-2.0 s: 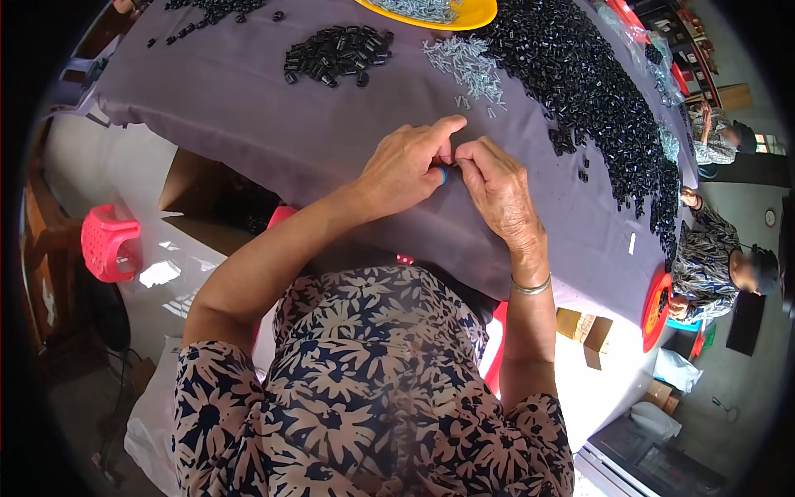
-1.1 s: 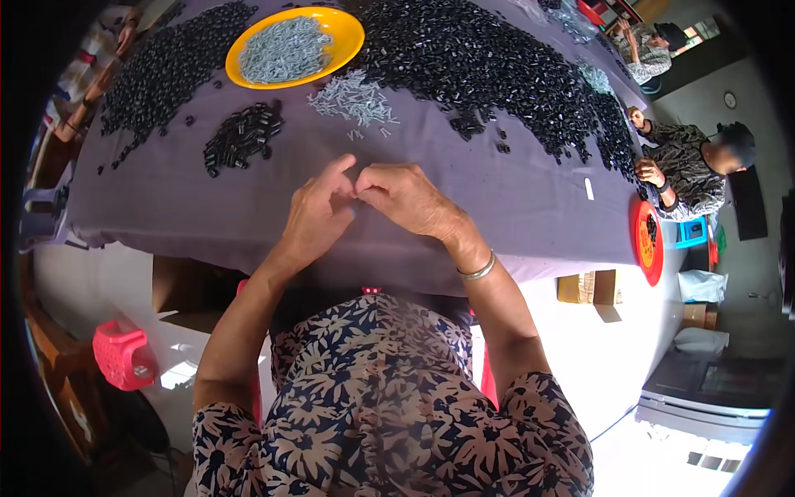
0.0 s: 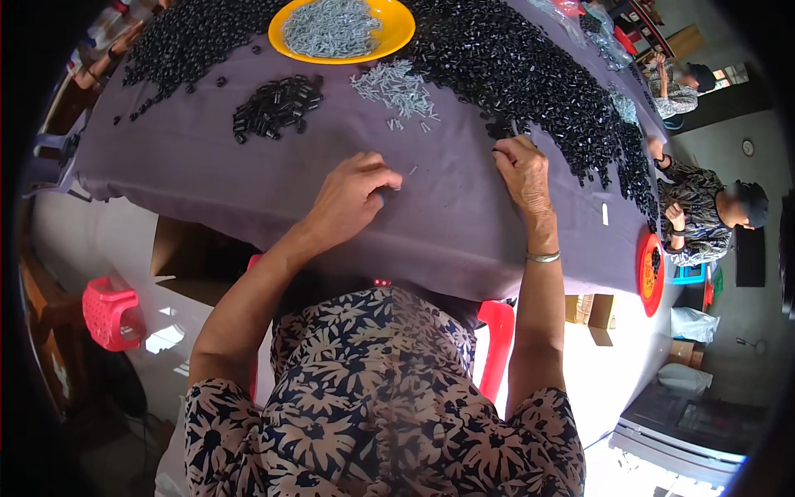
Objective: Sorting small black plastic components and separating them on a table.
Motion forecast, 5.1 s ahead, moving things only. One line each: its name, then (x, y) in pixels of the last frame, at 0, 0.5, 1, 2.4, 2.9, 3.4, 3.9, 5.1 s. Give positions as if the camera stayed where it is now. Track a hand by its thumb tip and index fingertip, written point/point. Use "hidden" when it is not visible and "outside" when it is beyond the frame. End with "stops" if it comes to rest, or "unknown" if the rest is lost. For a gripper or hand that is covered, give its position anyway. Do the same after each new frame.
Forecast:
small black plastic cap: (493, 150) (471, 163) (442, 181) (397, 189) (391, 186) (402, 187) hidden hidden
right hand: (498, 153)/(501, 148) (479, 164)/(478, 157) (442, 185)/(442, 178) (410, 186)/(403, 179) (409, 192)/(395, 181) (402, 196)/(403, 185) (406, 190)/(402, 183) (385, 199)/(384, 185)

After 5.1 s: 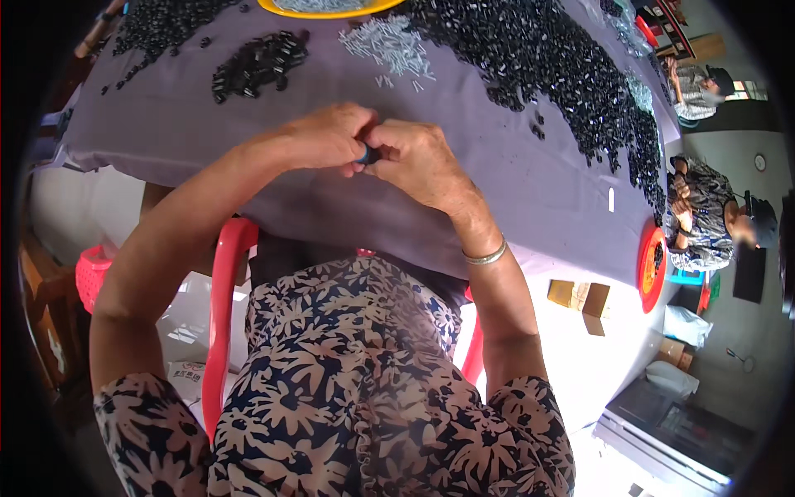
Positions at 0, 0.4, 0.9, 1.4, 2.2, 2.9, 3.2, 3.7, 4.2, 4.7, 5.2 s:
small black plastic cap: hidden (397, 160) (321, 95) hidden hidden hidden hidden hidden hidden hidden hidden
small black plastic cap: hidden hidden hidden hidden (475, 157) hidden hidden hidden (413, 149) stops
left hand: (362, 150)/(372, 149) (370, 178)/(385, 163) (309, 104)/(319, 83) (357, 149)/(375, 135) (354, 147)/(374, 133) stops
right hand: (372, 163)/(372, 148) (414, 161)/(406, 152) (501, 146)/(500, 142) (558, 152)/(561, 146) (477, 160)/(485, 152) (519, 99)/(520, 95) (515, 99)/(520, 96) (504, 104)/(505, 98) (414, 154)/(418, 147) stops

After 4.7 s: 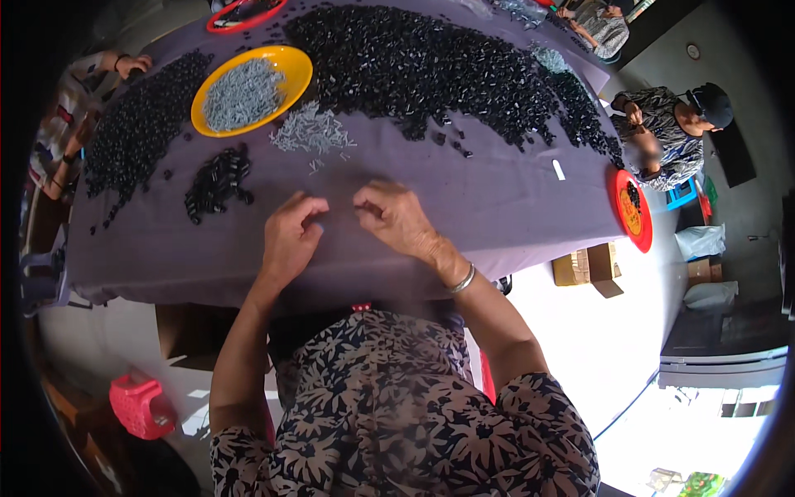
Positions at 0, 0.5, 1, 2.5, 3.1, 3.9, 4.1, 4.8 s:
small black plastic cap: (358, 207) (357, 211) (349, 213) (306, 203) (320, 204) (341, 206) stops
small grey pin: hidden hidden hidden (322, 176) (355, 176) (344, 203) (343, 205) (338, 204)
left hand: (308, 223)/(321, 206) (310, 226)/(322, 209) (323, 233)/(334, 181) (292, 217)/(303, 200) (307, 214)/(319, 200) (317, 222)/(341, 199) (317, 223)/(341, 200) (332, 215)/(343, 201)
right hand: (365, 211)/(364, 206) (364, 214)/(362, 207) (356, 215)/(353, 209) (326, 172)/(324, 167) (359, 182)/(357, 181) (347, 204)/(346, 198) (345, 204)/(343, 199) (343, 199)/(338, 197)

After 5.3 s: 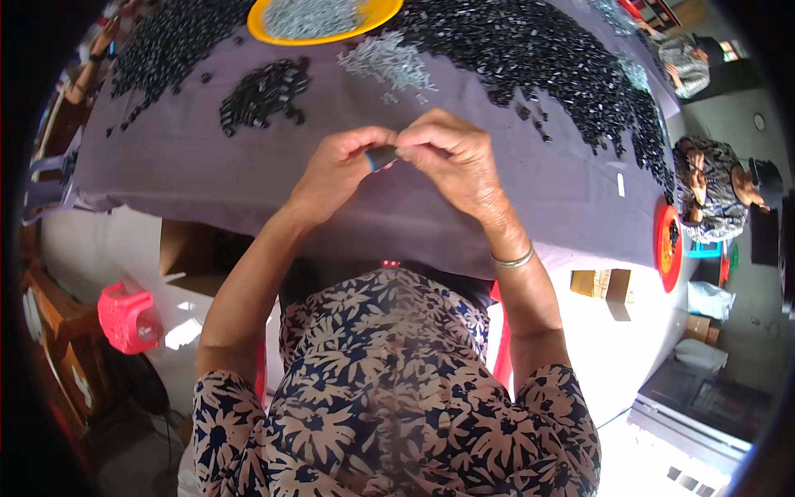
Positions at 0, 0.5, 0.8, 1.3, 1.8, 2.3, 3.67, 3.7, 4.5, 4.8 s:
small black plastic cap: (545, 138) (545, 138) (545, 138) (545, 138) (543, 138) (556, 143) (410, 148) (410, 148) (404, 154) (404, 151)
left hand: (387, 157)/(400, 150) (384, 181)/(401, 172) (393, 178)/(397, 178) (368, 178)/(399, 165) (366, 165)/(391, 154) (376, 164)/(395, 153) (383, 164)/(395, 156) (380, 164)/(394, 154) (370, 159)/(390, 149) (375, 155)/(389, 142)
right hand: (404, 149)/(401, 143) (409, 175)/(403, 168) (408, 178)/(406, 172) (421, 179)/(413, 161) (552, 139)/(552, 129) (561, 141)/(560, 139) (413, 153)/(411, 144) (414, 152)/(411, 143) (410, 155)/(406, 147) (415, 159)/(406, 146)

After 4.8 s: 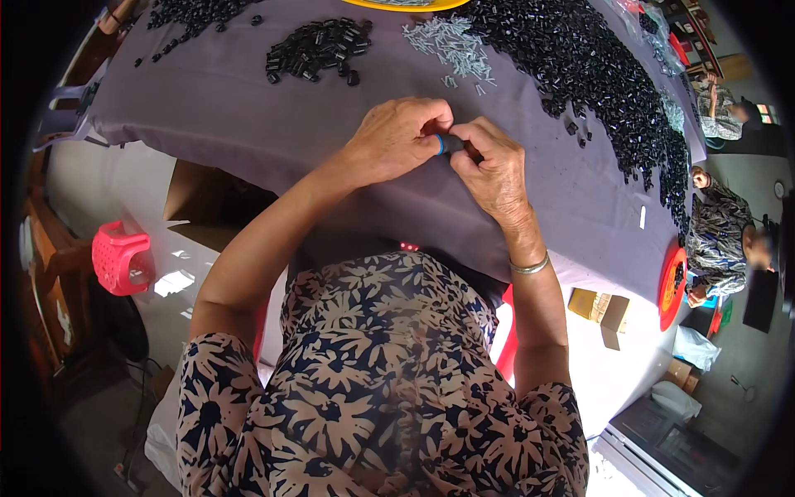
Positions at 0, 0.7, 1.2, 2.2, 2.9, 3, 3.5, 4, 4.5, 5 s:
small black plastic cap: hidden hidden hidden (505, 136) (571, 151) (579, 148) hidden hidden hidden hidden
left hand: (424, 134)/(440, 124) (439, 136)/(431, 141) (411, 136)/(424, 116) (419, 151)/(454, 125) (410, 149)/(441, 121) (413, 153)/(444, 125) (413, 155)/(444, 129) (418, 150)/(443, 133) stops
right hand: (462, 147)/(456, 132) (460, 148)/(458, 132) (488, 152)/(483, 138) (503, 141)/(516, 136) (572, 154)/(577, 148) (580, 147)/(587, 140) (549, 124)/(553, 116) (589, 141)/(592, 136) (596, 144)/(596, 141) (563, 152)/(569, 151)

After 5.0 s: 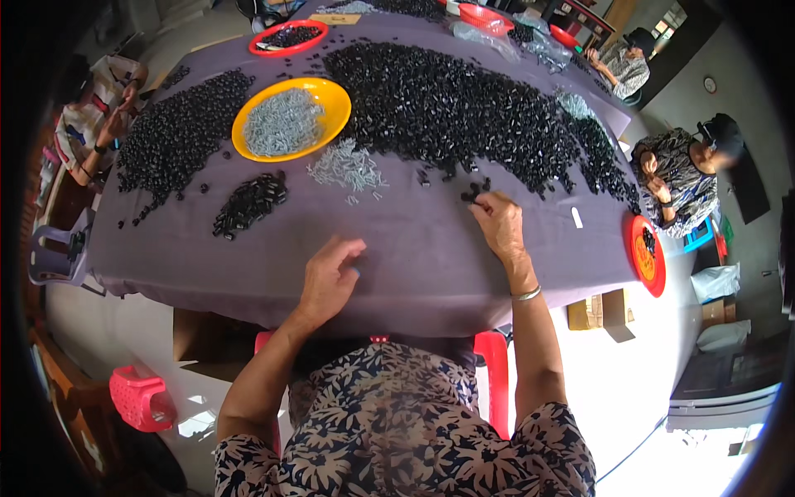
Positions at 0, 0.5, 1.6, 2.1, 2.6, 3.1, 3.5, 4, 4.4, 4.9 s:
small grey pin: hidden hidden hidden (383, 191) (375, 226) (358, 240) hidden hidden hidden hidden
left hand: (349, 264)/(362, 246) (349, 266)/(364, 245) (346, 259)/(354, 229) (342, 255)/(356, 241) (338, 251)/(352, 240) (340, 252)/(352, 242) (341, 251)/(350, 241) (342, 249)/(351, 243) (338, 249)/(345, 244) (333, 251)/(343, 243)
right hand: (475, 206)/(480, 201) (483, 208)/(482, 204) (387, 220)/(382, 215) (390, 187)/(390, 185) (382, 222)/(380, 222) (366, 235)/(359, 232) (368, 238)/(358, 238) (365, 240)/(354, 232) (355, 238)/(350, 235) (360, 237)/(358, 230)

